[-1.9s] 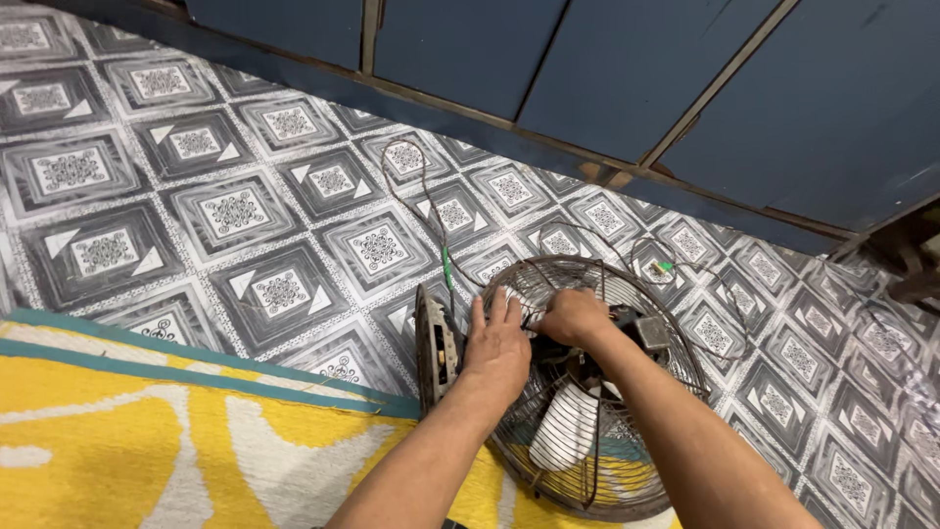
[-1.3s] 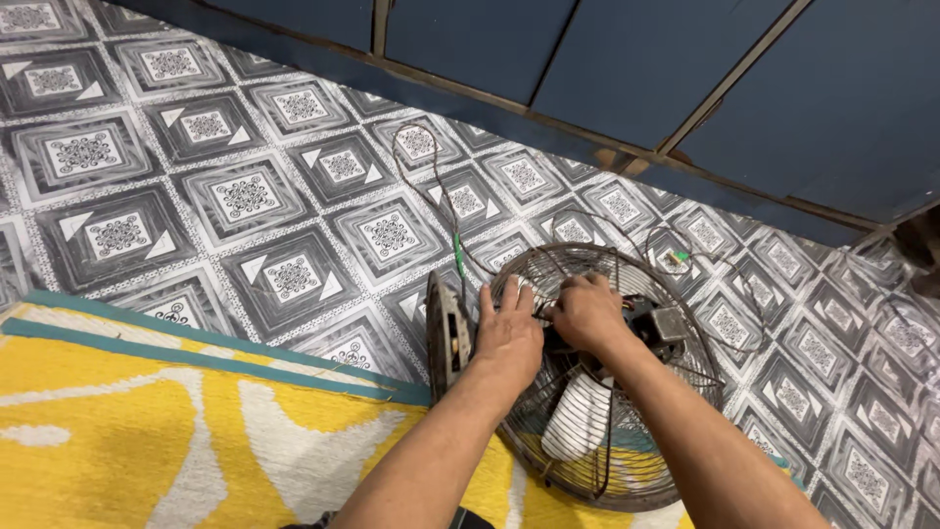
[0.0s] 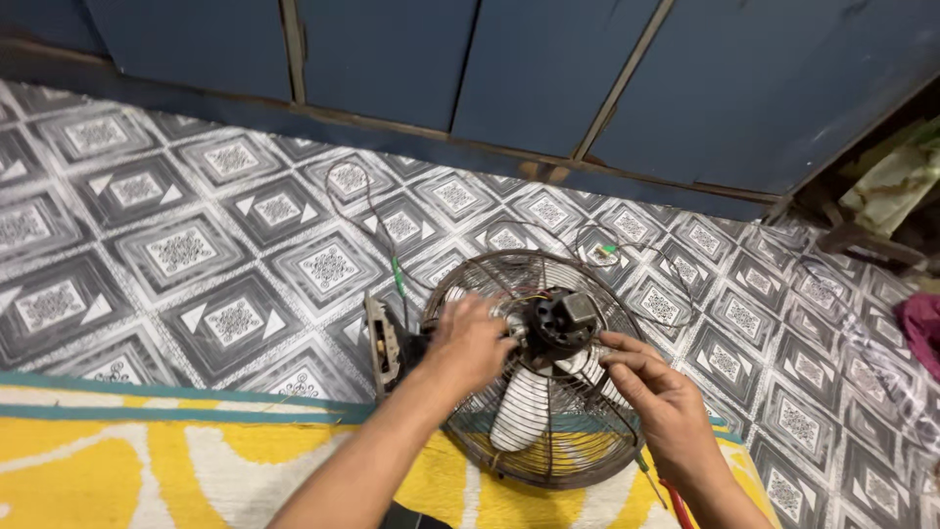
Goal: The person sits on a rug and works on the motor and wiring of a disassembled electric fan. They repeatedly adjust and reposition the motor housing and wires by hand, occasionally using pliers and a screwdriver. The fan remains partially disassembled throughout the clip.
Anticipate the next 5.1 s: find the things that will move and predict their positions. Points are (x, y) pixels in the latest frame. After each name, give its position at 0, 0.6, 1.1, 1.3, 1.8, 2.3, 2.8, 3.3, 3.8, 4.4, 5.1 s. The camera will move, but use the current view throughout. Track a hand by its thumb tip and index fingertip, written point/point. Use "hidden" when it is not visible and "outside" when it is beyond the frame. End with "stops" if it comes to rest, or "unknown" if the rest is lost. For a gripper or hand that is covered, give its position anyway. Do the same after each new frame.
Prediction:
short black wire sleeve: (599, 357) (613, 388) (618, 376) (609, 371) (628, 383) (635, 390) (638, 393) (639, 397) (627, 391) (645, 394) (639, 379)
left hand: (519, 349)/(510, 335) (601, 387)/(610, 413) (601, 389)/(603, 379) (590, 378)/(592, 367) (608, 384)/(617, 366) (614, 388)/(617, 374) (623, 392)/(622, 382) (618, 395)/(634, 376) (613, 392)/(613, 389) (622, 400)/(625, 385) (619, 388)/(623, 377)
right hand: (618, 370)/(601, 364) (638, 370)/(617, 366) (643, 381)/(636, 359) (626, 398)/(632, 366) (623, 394)/(630, 386) (635, 400)/(645, 383) (632, 402)/(642, 385) (632, 405)/(635, 389) (627, 406)/(630, 389) (630, 406)/(644, 379) (638, 390)/(648, 361)

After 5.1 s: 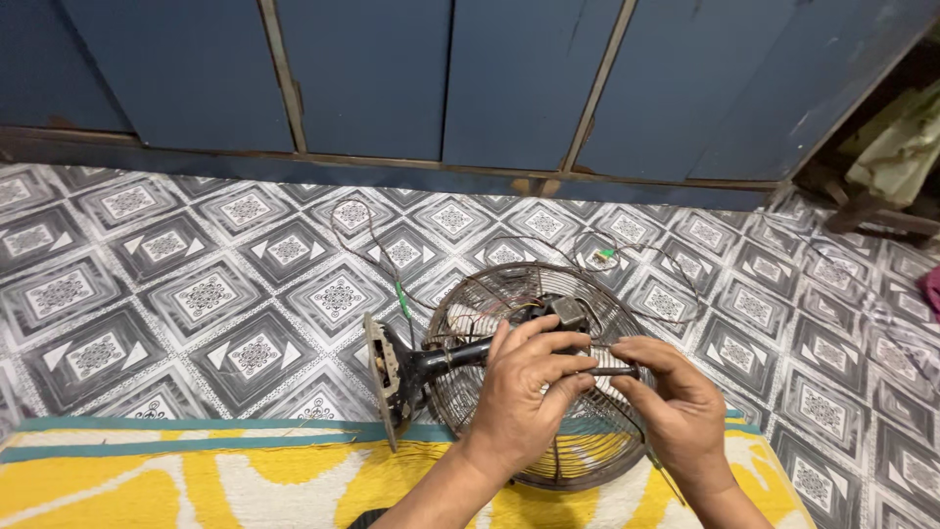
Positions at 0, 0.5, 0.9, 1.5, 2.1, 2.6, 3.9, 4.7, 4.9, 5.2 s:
black fan stand with round base: (399, 375) (399, 375) (383, 380) (380, 384) (382, 384) (384, 385) (384, 378) (347, 367) (345, 366) (337, 368)
short black wire sleeve: (613, 372) (579, 367) (497, 319) (469, 322) (473, 323) hidden hidden hidden hidden hidden
left hand: (590, 382)/(594, 371) (453, 284)/(448, 265) (462, 351)/(461, 308) (441, 361)/(432, 324) (443, 378)/(440, 361) (445, 373)/(445, 362) (440, 371)/(446, 353) (436, 357)/(430, 328) (434, 356)/(430, 327) (425, 350)/(413, 320)
right hand: (617, 383)/(622, 354) (598, 367)/(594, 344) (506, 310)/(504, 295) (472, 311)/(474, 299) (474, 320)/(477, 311) (466, 324)/(466, 317) (515, 307)/(524, 300) (534, 295)/(540, 286) (535, 296)/(541, 287) (535, 299)/(542, 279)

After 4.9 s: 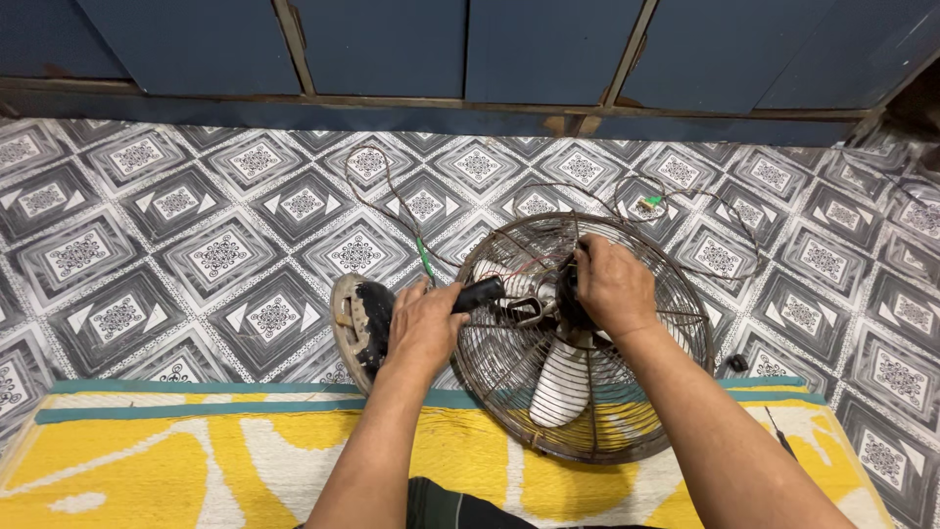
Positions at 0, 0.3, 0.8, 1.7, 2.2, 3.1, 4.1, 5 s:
black fan stand with round base: (373, 329) (364, 331) (349, 333) (351, 330) (352, 331) (344, 336) (341, 328) (364, 349)
left hand: (466, 319)/(461, 287) (456, 312)/(443, 280) (449, 303)/(427, 267) (456, 316)/(436, 280) (459, 313)/(442, 285) (438, 317)/(421, 288) (422, 305)/(408, 268) (469, 356)/(463, 338)

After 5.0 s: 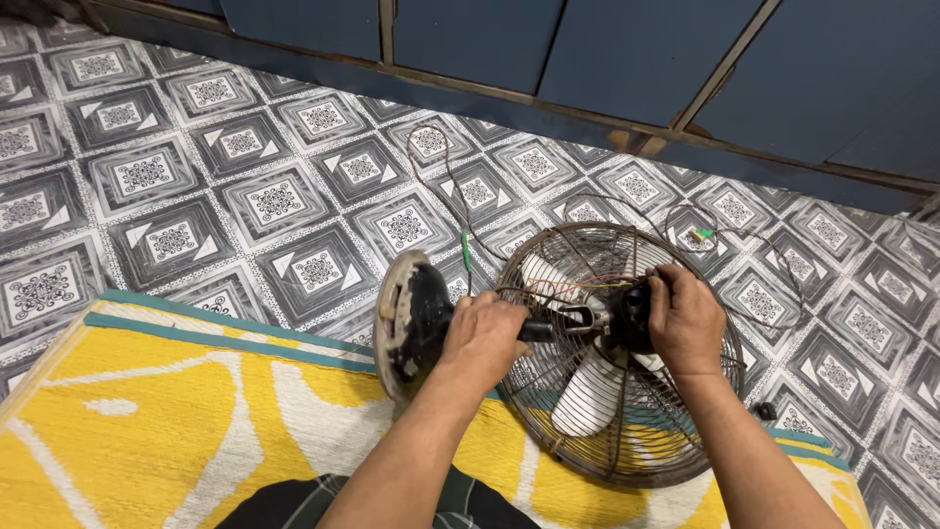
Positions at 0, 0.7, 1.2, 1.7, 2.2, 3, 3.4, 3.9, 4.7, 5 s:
black fan stand with round base: (419, 323) (427, 332) (433, 329) (427, 318) (439, 319) (450, 331) (446, 327) (443, 324) (458, 324) (459, 317)
left hand: (522, 351)/(518, 332) (519, 347)/(519, 330) (520, 339)/(517, 328) (519, 334)/(514, 324) (541, 341)/(536, 321) (547, 340)/(545, 330) (547, 335)/(543, 326) (549, 341)/(547, 320) (551, 336)/(551, 324) (543, 342)/(536, 318)

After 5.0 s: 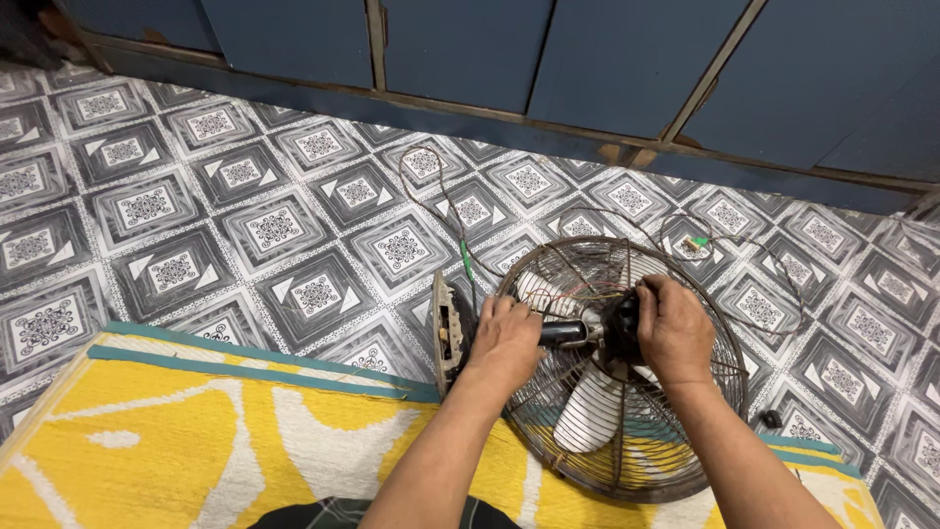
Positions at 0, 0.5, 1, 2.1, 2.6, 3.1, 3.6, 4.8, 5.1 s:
black fan stand with round base: (455, 334) (457, 340) (457, 342) (455, 327) (453, 328) (458, 337) (518, 341) (518, 341) (455, 339)
left hand: (539, 356)/(532, 332) (525, 342)/(531, 337) (526, 340)/(530, 336) (533, 360)/(533, 348) (537, 357)/(533, 344) (512, 349)/(526, 320) (545, 274)/(502, 221) (512, 300)/(492, 261) (519, 348)/(535, 337)

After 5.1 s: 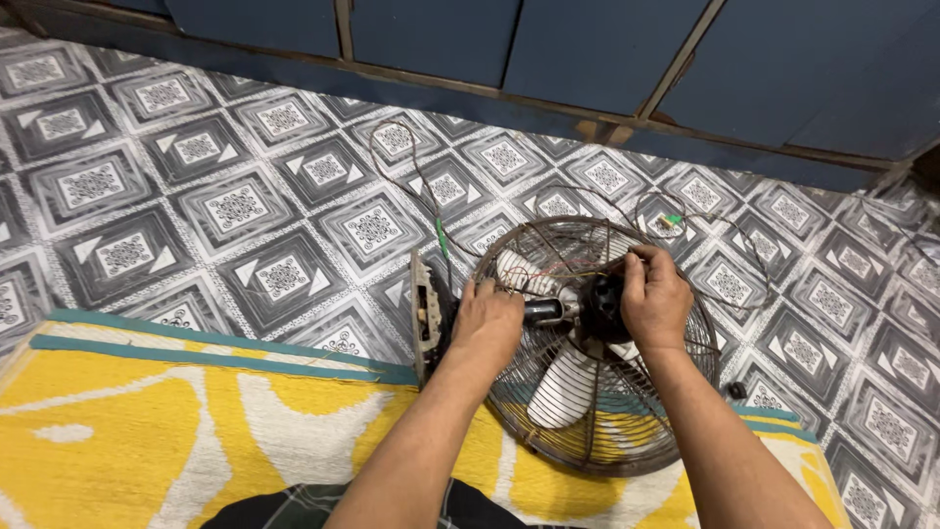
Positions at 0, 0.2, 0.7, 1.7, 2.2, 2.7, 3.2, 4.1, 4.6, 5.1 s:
black fan stand with round base: (432, 314) (430, 316) (433, 319) (409, 306) (430, 317) (431, 317) (433, 318) (433, 320) stops
left hand: (497, 323)/(513, 313) (501, 323)/(511, 318) (516, 329)/(513, 319) (507, 325)/(511, 301) (511, 328)/(511, 318) (516, 332)/(517, 319) (513, 327)/(521, 307) (502, 325)/(520, 308) (512, 319)/(520, 308) (510, 328)/(520, 310)
right hand: (633, 256)/(639, 252) (631, 255)/(637, 251) (634, 256)/(638, 252) (640, 258)/(645, 254) (636, 257)/(642, 254) (634, 258)/(641, 255) (632, 258)/(638, 253) (602, 261)/(605, 250) (548, 263)/(551, 251) (546, 269)/(549, 259)

